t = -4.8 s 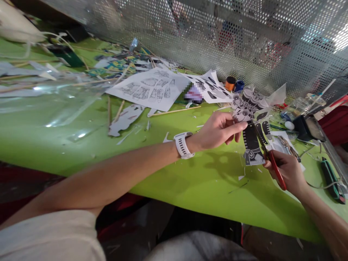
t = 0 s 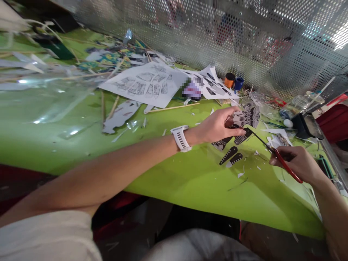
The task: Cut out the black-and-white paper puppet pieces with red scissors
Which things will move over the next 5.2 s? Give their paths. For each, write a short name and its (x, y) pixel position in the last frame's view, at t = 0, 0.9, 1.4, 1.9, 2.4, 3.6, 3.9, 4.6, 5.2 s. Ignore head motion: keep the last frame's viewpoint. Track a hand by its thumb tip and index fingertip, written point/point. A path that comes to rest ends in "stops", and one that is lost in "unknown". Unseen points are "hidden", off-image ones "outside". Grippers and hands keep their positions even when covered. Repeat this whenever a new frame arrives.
red-handled scissors: (275, 152) (277, 143) (276, 148) (272, 147) (269, 150) (271, 151) (270, 150) (270, 150) (271, 152)
black-and-white puppet pieces sheet: (239, 129) (249, 116) (254, 108) (249, 112) (244, 116) (244, 117) (245, 117) (244, 118) (242, 121)
right hand: (264, 162)/(273, 164) (277, 143)/(269, 156) (282, 142)/(267, 161) (271, 148)/(266, 162) (264, 156)/(268, 165) (259, 157)/(265, 162) (257, 155)/(261, 160) (258, 156)/(266, 161) (261, 158)/(270, 163)

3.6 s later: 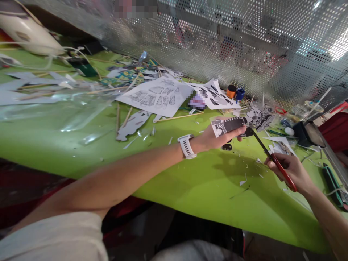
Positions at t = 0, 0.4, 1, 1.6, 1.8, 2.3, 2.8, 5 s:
red-handled scissors: (272, 158) (271, 157) (271, 157) (273, 160) (273, 159) (276, 161) (279, 162) (276, 167)
black-and-white puppet pieces sheet: (245, 125) (246, 126) (245, 126) (243, 129) (241, 126) (242, 130) (244, 132) (242, 145)
left hand: (249, 130)/(241, 141) (250, 134)/(244, 136) (250, 135)/(245, 136) (243, 137)/(238, 137) (242, 134)/(238, 132) (237, 141)/(245, 136) (240, 139)/(246, 132) (240, 137)/(233, 139)
right hand: (261, 164)/(267, 169) (259, 163)/(263, 167) (260, 164)/(268, 169) (263, 166)/(272, 171) (264, 166)/(273, 171) (266, 169)/(275, 172) (267, 168)/(277, 173) (269, 181)/(280, 180)

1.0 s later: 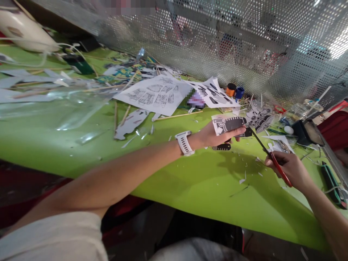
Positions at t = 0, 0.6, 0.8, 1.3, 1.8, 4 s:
red-handled scissors: (271, 156) (272, 158) (272, 157) (276, 159) (278, 161) (276, 166)
black-and-white puppet pieces sheet: (245, 125) (242, 128) (241, 124) (242, 129) (244, 131) (242, 143)
left hand: (250, 134)/(245, 135) (243, 136)/(238, 135) (242, 132)/(237, 130) (236, 140)/(245, 135) (239, 137)/(245, 131) (240, 136)/(233, 138)
right hand: (259, 162)/(267, 167) (262, 164)/(271, 169) (263, 164)/(272, 169) (265, 168)/(275, 170) (266, 167)/(276, 171) (269, 179)/(279, 179)

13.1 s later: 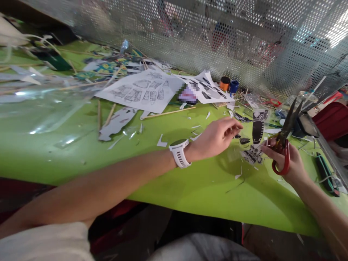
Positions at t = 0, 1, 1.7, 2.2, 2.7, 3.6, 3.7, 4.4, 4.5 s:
red-handled scissors: (283, 141) (263, 153) (264, 150) (262, 151) (263, 150) (262, 151) stops
black-and-white puppet pieces sheet: (256, 136) (234, 110) (232, 108) (237, 115) stops
left hand: (239, 133)/(242, 137) (237, 125)/(232, 126) (238, 119)/(234, 119) (245, 126)/(237, 125) (248, 130)/(238, 130) (240, 124)/(234, 134) (239, 124)/(232, 134) (242, 126)/(232, 133) (245, 129)/(232, 134)
right hand: (260, 149)/(271, 147) (253, 165)/(257, 163) (254, 158)/(258, 164) (253, 156)/(257, 165) (251, 155)/(256, 163) (251, 156)/(257, 164) (250, 157)/(256, 164) (248, 159)/(259, 168) (248, 160)/(260, 168)

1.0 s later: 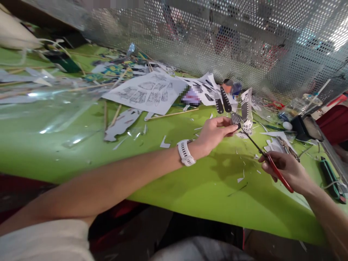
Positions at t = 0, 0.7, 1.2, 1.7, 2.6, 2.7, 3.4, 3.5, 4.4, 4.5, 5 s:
black-and-white puppet pieces sheet: (237, 112) (236, 111) (240, 118) (241, 119) (240, 116) (240, 115) (240, 118) (240, 118) (239, 119) (239, 119) (241, 121)
left hand: (240, 127)/(235, 128) (241, 122)/(237, 121) (249, 129)/(240, 128) (251, 133)/(241, 132) (243, 126)/(237, 137) (242, 126)/(235, 136) (245, 129)/(234, 135) (248, 131)/(234, 137) (246, 132)/(237, 139) (245, 132)/(237, 139) (248, 136)/(238, 142)
right hand: (256, 169)/(260, 166) (257, 161)/(261, 167) (256, 159)/(260, 168) (254, 158)/(259, 166) (253, 159)/(260, 167) (252, 159)/(259, 167) (251, 162)/(262, 171) stops

